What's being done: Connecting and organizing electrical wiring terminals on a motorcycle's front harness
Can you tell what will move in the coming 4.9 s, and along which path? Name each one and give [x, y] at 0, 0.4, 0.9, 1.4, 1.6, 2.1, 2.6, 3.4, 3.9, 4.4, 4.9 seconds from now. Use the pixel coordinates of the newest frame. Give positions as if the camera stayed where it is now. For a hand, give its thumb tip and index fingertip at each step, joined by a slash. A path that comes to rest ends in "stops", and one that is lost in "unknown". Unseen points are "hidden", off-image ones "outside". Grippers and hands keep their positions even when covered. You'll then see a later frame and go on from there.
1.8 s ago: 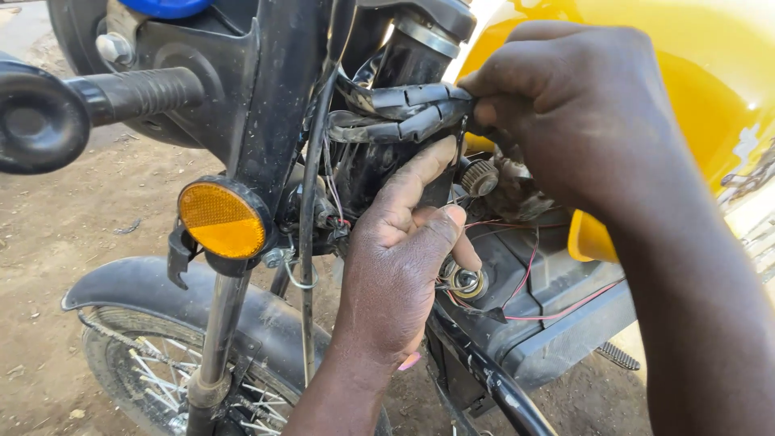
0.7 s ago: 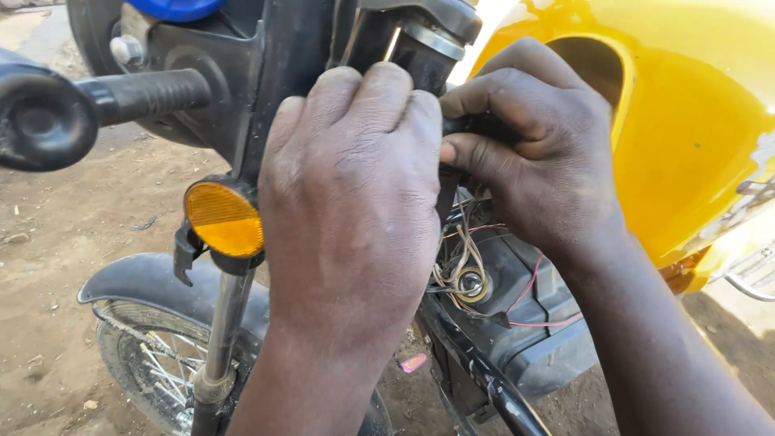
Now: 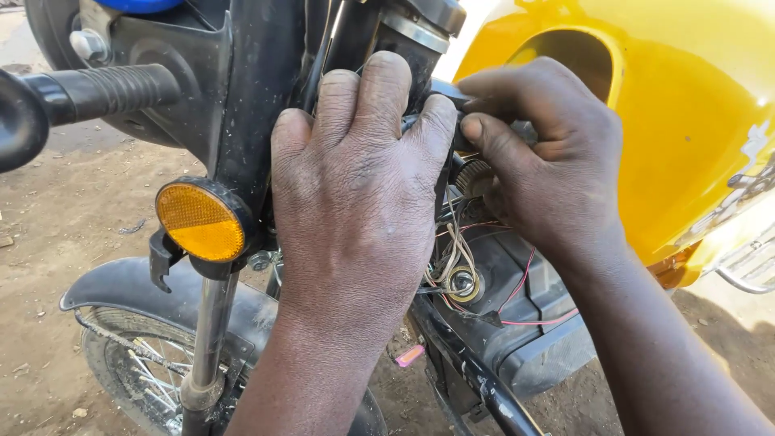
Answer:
black sleeved wiring harness: [451, 111] [456, 146] [406, 144] [414, 149] [417, 147] [415, 146] [408, 140] [425, 146] [405, 141] [419, 139] [407, 148]
left hand: [432, 125]/[433, 108] [408, 160]/[420, 152] [483, 189]/[509, 153] [496, 175]/[502, 131] [498, 176]/[501, 135] [509, 176]/[504, 160] [415, 151]/[431, 130] [388, 142]/[384, 151] [316, 247]/[353, 215] [369, 351]/[335, 391] [340, 252]/[348, 242]
right hand: [454, 113]/[453, 105] [549, 122]/[545, 105] [490, 262]/[540, 187] [459, 261]/[483, 174] [468, 250]/[499, 189] [467, 201]/[466, 159] [499, 196]/[508, 144] [489, 200]/[457, 76] [468, 210]/[453, 83] [434, 204]/[471, 108] [354, 191]/[385, 114]

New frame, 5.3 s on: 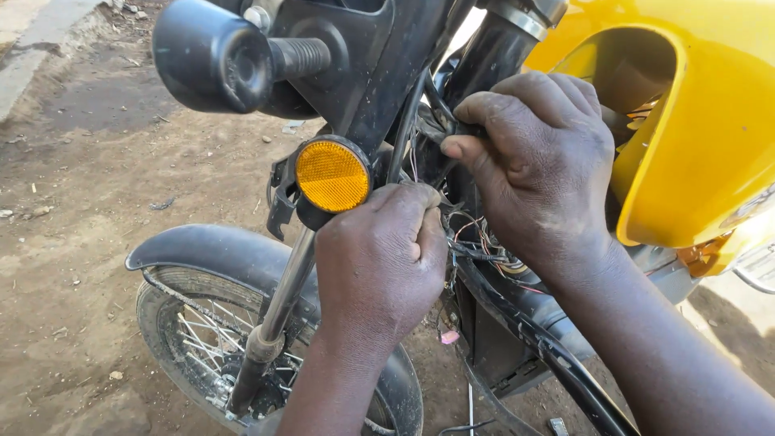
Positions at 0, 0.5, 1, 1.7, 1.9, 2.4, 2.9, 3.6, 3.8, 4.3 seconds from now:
pink LED module on thin wire: [449, 337] [449, 337] [449, 337] [458, 361] outside [485, 433] [383, 390] [421, 388] [438, 381] [468, 378]
yellow and white LED module: [424, 282] [424, 282] [423, 284] [466, 334] [479, 349] [490, 367] [548, 339] [545, 305] [548, 307] [558, 330]
black sleeved wiring harness: [466, 131] [456, 140] [482, 139] stops
left hand: [429, 215]/[434, 215] [342, 306]/[317, 324] [397, 331]/[402, 332] [467, 297]/[446, 311] [468, 313]/[486, 316] [484, 306]/[493, 309] [467, 306]/[481, 306] [471, 307]/[476, 309] [470, 315]/[479, 316] [497, 335]/[514, 331]
right hand: [440, 141]/[465, 115] [430, 155]/[455, 123] [534, 278]/[522, 271] [535, 313]/[519, 311] [536, 311]/[524, 309] [496, 363]/[486, 344] [536, 323]/[529, 333] [552, 315]/[528, 286] [560, 314]/[535, 286] [561, 333]/[535, 324]

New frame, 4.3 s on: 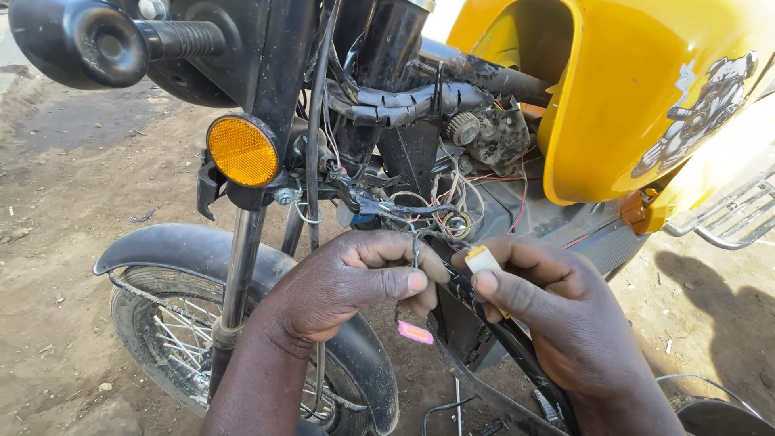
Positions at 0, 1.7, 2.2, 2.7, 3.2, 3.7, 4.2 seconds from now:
pink LED module on thin wire: [415, 332] [401, 302] [405, 306] [413, 302] [401, 295] [360, 334] [423, 292]
yellow and white LED module: [488, 276] [422, 278] [424, 275] hidden hidden hidden [444, 268]
taped bundle of looped brown wires: [438, 202] [425, 205] [428, 204] [427, 206] [435, 198] [431, 209] [445, 184]
left hand: [424, 281]/[446, 280] [430, 222]/[441, 235] [435, 221]/[434, 245] [433, 224]/[433, 231] [441, 223]/[445, 232] [436, 233]/[415, 228] [452, 233]/[462, 228]

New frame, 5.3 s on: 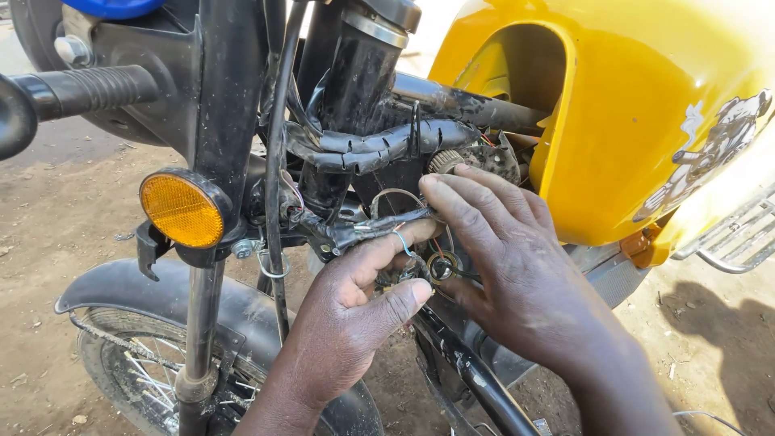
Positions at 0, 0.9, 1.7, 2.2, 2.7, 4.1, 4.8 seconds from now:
pink LED module on thin wire: hidden [408, 343] [409, 356] [398, 334] [387, 311] [404, 343] [394, 385]
yellow and white LED module: hidden [432, 295] [438, 305] [434, 298] [438, 269] [443, 275] [427, 292]
taped bundle of looped brown wires: [406, 216] [441, 195] [432, 206] [429, 190] [417, 146] [435, 174] [450, 150]
left hand: [425, 288]/[436, 224] [419, 297]/[428, 228] [420, 293]/[449, 266] [419, 274]/[417, 245] [424, 291]/[423, 204] [422, 279]/[426, 268] [408, 306]/[380, 316]
right hand: [448, 285]/[425, 184] [519, 191]/[527, 167] [453, 217]/[440, 190] [441, 185]/[439, 178] [441, 109]/[433, 101] [468, 195]/[451, 162] [504, 121]/[491, 119]

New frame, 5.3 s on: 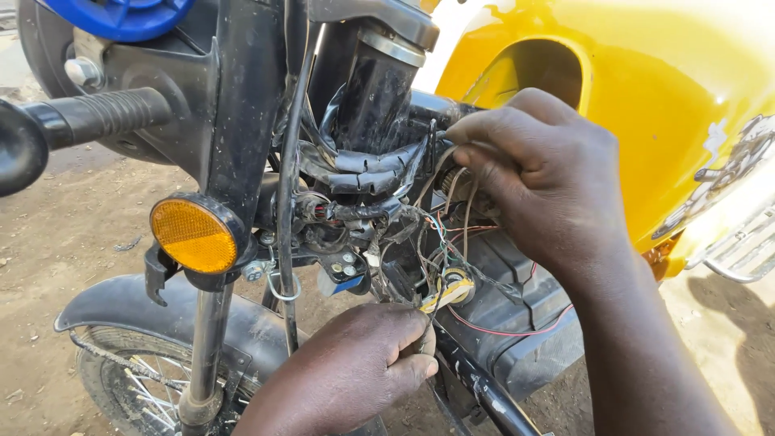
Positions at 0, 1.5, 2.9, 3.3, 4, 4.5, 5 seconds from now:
pink LED module on thin wire: hidden [425, 379] [547, 418] [535, 389] [529, 373] [523, 362] [524, 364]
yellow and white LED module: [447, 294] [447, 294] [531, 256] [521, 310] [477, 315] [469, 311] [478, 311]
thin red wire with black taped section: [501, 286] [501, 286] [501, 286] [500, 256] [498, 196] [484, 164] [552, 236]
left hand: [428, 368]/[407, 367] [428, 366]/[413, 375] [532, 394]/[536, 371] [499, 325]/[485, 273] [478, 308]/[483, 296] [465, 301]/[470, 295] [466, 308]/[476, 296]
right hand: [460, 145]/[455, 130] [540, 147]/[522, 110] [513, 282]/[500, 251] [549, 337]/[537, 332] [492, 237]/[497, 167] [477, 218]/[497, 160] [597, 189]/[594, 187]

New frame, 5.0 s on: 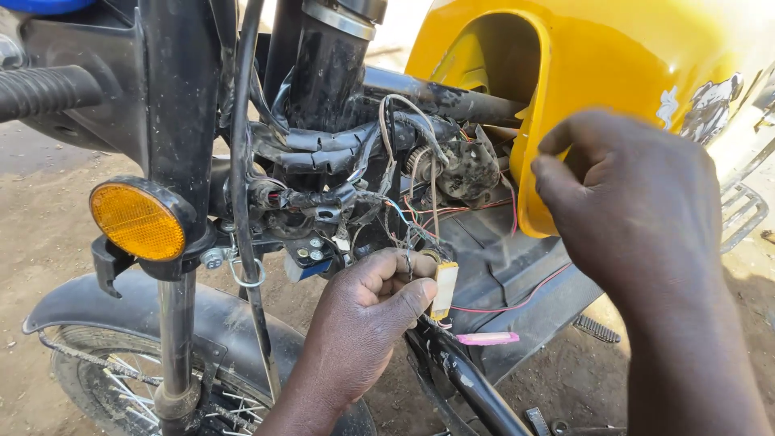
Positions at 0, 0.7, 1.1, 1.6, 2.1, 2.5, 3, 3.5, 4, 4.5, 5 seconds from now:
pink LED module on thin wire: [487, 338] [479, 330] [488, 336] [467, 318] [464, 317] [463, 314] [464, 313] [464, 314] [467, 316] [499, 321] [505, 332]
yellow and white LED module: [444, 289] [442, 299] [439, 312] [435, 309] [437, 308] [436, 308] [441, 302] [445, 301] [443, 297] [460, 250] [466, 287]
thin red wire with black taped section: [511, 212] [511, 212] [487, 174] [437, 129] [410, 117] [402, 120] [387, 126] [383, 119] [383, 136] [392, 119] [392, 119]
left hand: [431, 287]/[440, 275] [440, 312]/[418, 309] [431, 289]/[427, 277] [426, 285]/[416, 290] [422, 284]/[416, 288] [422, 286]/[418, 290] [421, 290]/[420, 281] [420, 286]/[421, 281] [415, 286]/[417, 281] [440, 284]/[451, 265] [459, 292]/[453, 275]
right hand: [551, 163]/[550, 161] [524, 208]/[525, 199] [505, 180]/[487, 164] [443, 129]/[443, 84] [439, 161]/[403, 151] [401, 116]/[413, 106] [373, 102]/[385, 92] [383, 130]/[377, 84] [388, 146]/[368, 120] [467, 275]/[452, 222] [475, 262]/[465, 265]

